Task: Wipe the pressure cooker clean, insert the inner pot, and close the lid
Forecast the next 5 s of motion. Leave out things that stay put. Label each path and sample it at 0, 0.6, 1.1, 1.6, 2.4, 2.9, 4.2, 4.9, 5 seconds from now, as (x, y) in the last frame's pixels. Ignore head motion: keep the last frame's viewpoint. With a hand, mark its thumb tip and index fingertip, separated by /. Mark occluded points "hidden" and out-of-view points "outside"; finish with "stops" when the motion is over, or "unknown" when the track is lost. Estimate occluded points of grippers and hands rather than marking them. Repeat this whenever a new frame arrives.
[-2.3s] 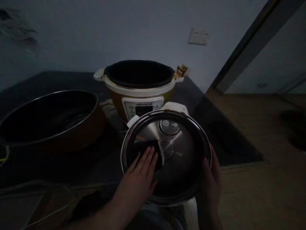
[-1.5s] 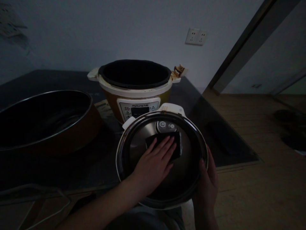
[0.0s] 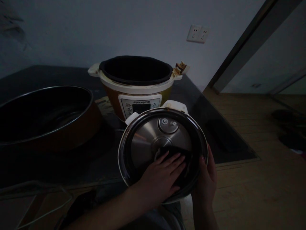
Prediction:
black cleaning cloth: (173, 164) (160, 144) (176, 143) (176, 158) (211, 170) (209, 178) (195, 202) (140, 199) (134, 190)
white power cord: (65, 190) (65, 190) (65, 190) (65, 190) (65, 190) (65, 190) (65, 190) (65, 190) (61, 184)
left hand: (181, 189)/(186, 165) (170, 167)/(172, 142) (180, 156)/(187, 141) (183, 170)/(188, 160) (201, 190)/(213, 163) (205, 206)/(213, 173) (186, 209)/(194, 190) outside/(152, 198) (130, 224)/(145, 191)
right hand: (201, 156)/(206, 145) (200, 155)/(206, 144) (201, 156)/(206, 144) (202, 155)/(205, 144) (225, 166)/(209, 146) (226, 165)/(206, 143) (207, 155)/(204, 141) stops

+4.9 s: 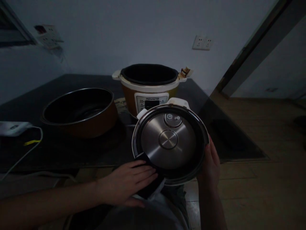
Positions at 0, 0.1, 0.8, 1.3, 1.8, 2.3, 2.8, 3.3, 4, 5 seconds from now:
black cleaning cloth: (150, 176) (144, 169) (141, 118) (142, 116) (139, 120) (143, 113) (146, 112) (146, 111) (156, 105) (166, 106)
white power cord: (69, 176) (70, 165) (71, 109) (94, 118) stops
left hand: (146, 208)/(159, 176) (141, 194)/(153, 171) (135, 127)/(143, 127) (135, 128)/(147, 124) (137, 135)/(146, 122) (141, 129)/(150, 119) (143, 129)/(153, 117) (143, 127)/(153, 116) (150, 115)/(168, 108) (165, 118)/(175, 117)
right hand: (208, 144)/(207, 135) (207, 143)/(207, 135) (209, 143)/(207, 135) (209, 145)/(206, 136) (207, 143)/(207, 136) (207, 143)/(206, 136) (208, 143)/(206, 136) (208, 142)/(205, 137) (217, 147)/(205, 137) (208, 143)/(204, 135)

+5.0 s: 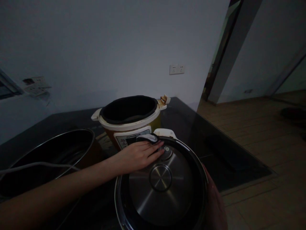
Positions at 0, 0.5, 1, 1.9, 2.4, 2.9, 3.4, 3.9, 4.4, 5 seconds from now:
pressure cooker lid: (161, 182) (160, 183) (160, 183) (159, 183) (159, 185) stops
black cleaning cloth: (149, 141) (151, 130) (159, 133) (175, 137) (166, 136) (181, 138) (190, 157) (206, 179) (195, 160) (168, 144)
left hand: (151, 155)/(162, 151) (155, 154)/(168, 148) (157, 143)/(168, 137) (178, 146)/(187, 141) (162, 145)/(173, 135) (183, 152)/(195, 146) (194, 156)/(195, 152) (206, 187)/(214, 186) (194, 172)/(203, 167) (171, 158)/(180, 152)
right hand: (205, 176)/(199, 163) (206, 179)/(200, 166) (206, 178)/(200, 166) (206, 178)/(200, 166) (208, 179)/(200, 165) (218, 182)/(201, 164) (225, 188)/(201, 166) (227, 186)/(206, 169) (228, 186)/(204, 167) (225, 186)/(202, 169)

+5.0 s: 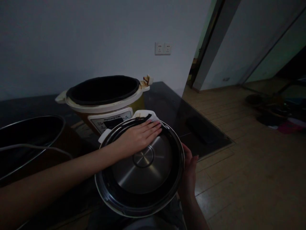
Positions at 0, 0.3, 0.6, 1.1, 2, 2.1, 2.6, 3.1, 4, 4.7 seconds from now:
pressure cooker lid: (140, 164) (140, 164) (140, 164) (140, 164) (141, 164) (141, 163) (141, 164) (145, 163) (147, 162) (146, 164)
black cleaning cloth: (149, 125) (166, 137) (170, 150) (167, 169) (177, 157) (175, 162) (164, 194) (100, 183) (84, 175) (93, 168)
left hand: (152, 137)/(161, 131) (167, 150)/(175, 142) (173, 164)/(180, 153) (167, 195)/(183, 173) (176, 169)/(186, 154) (177, 181)/(188, 163) (158, 210)/(177, 190) (77, 179)/(94, 166) (87, 169)/(91, 164) (108, 159)/(109, 157)
right hand: (197, 155)/(180, 145) (197, 156)/(181, 145) (196, 155)/(181, 146) (196, 155)/(181, 145) (195, 155)/(181, 146) (194, 156)/(181, 147) (182, 152)/(179, 146) (180, 151)/(179, 145) (172, 154)/(177, 144) (172, 146)/(172, 141)

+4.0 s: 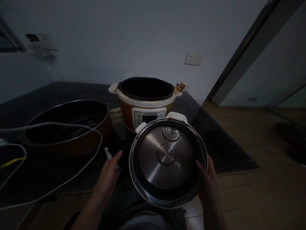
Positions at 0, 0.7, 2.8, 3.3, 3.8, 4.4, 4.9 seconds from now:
pressure cooker lid: (168, 161) (171, 162) (164, 177) (164, 183) (160, 184) (163, 178) (155, 183)
black cleaning cloth: (117, 155) (128, 151) (125, 222) (116, 187) (124, 190) (130, 202) (161, 173)
left hand: (120, 151)/(123, 148) (142, 147)/(140, 146) (112, 196)/(125, 178) (115, 184)/(122, 165) (116, 186)/(125, 169) (120, 192)/(121, 171) (118, 177)/(127, 168)
right hand: (197, 160)/(200, 152) (198, 152)/(196, 148) (198, 188)/(196, 172) (188, 202)/(186, 191) outside/(178, 209) (142, 208)/(141, 197) unknown

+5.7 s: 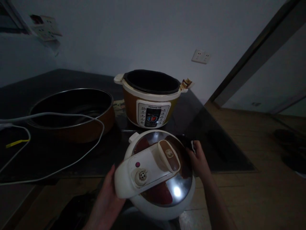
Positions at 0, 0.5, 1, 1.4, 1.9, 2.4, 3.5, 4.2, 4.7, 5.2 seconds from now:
pressure cooker lid: (157, 174) (156, 171) (155, 170) (156, 170) (158, 169) (158, 166) (159, 166) (156, 168) hidden hidden
black cleaning cloth: (187, 144) (189, 145) (196, 161) (189, 140) (167, 126) (197, 143) (188, 131) (202, 150) (206, 169) hidden
left hand: (125, 165)/(127, 160) (121, 164)/(122, 156) (118, 162)/(125, 153) (118, 161)/(125, 154) (119, 155)/(127, 149) (118, 154)/(128, 149) (119, 155)/(130, 149) (119, 156)/(127, 149) unknown
right hand: (190, 146)/(193, 145) (187, 146)/(184, 151) (192, 162)/(187, 160) (185, 138)/(181, 145) (167, 127)/(160, 127) (192, 141)/(186, 141) (184, 132)/(179, 131) (197, 150)/(189, 149) (202, 171)/(195, 163) unknown

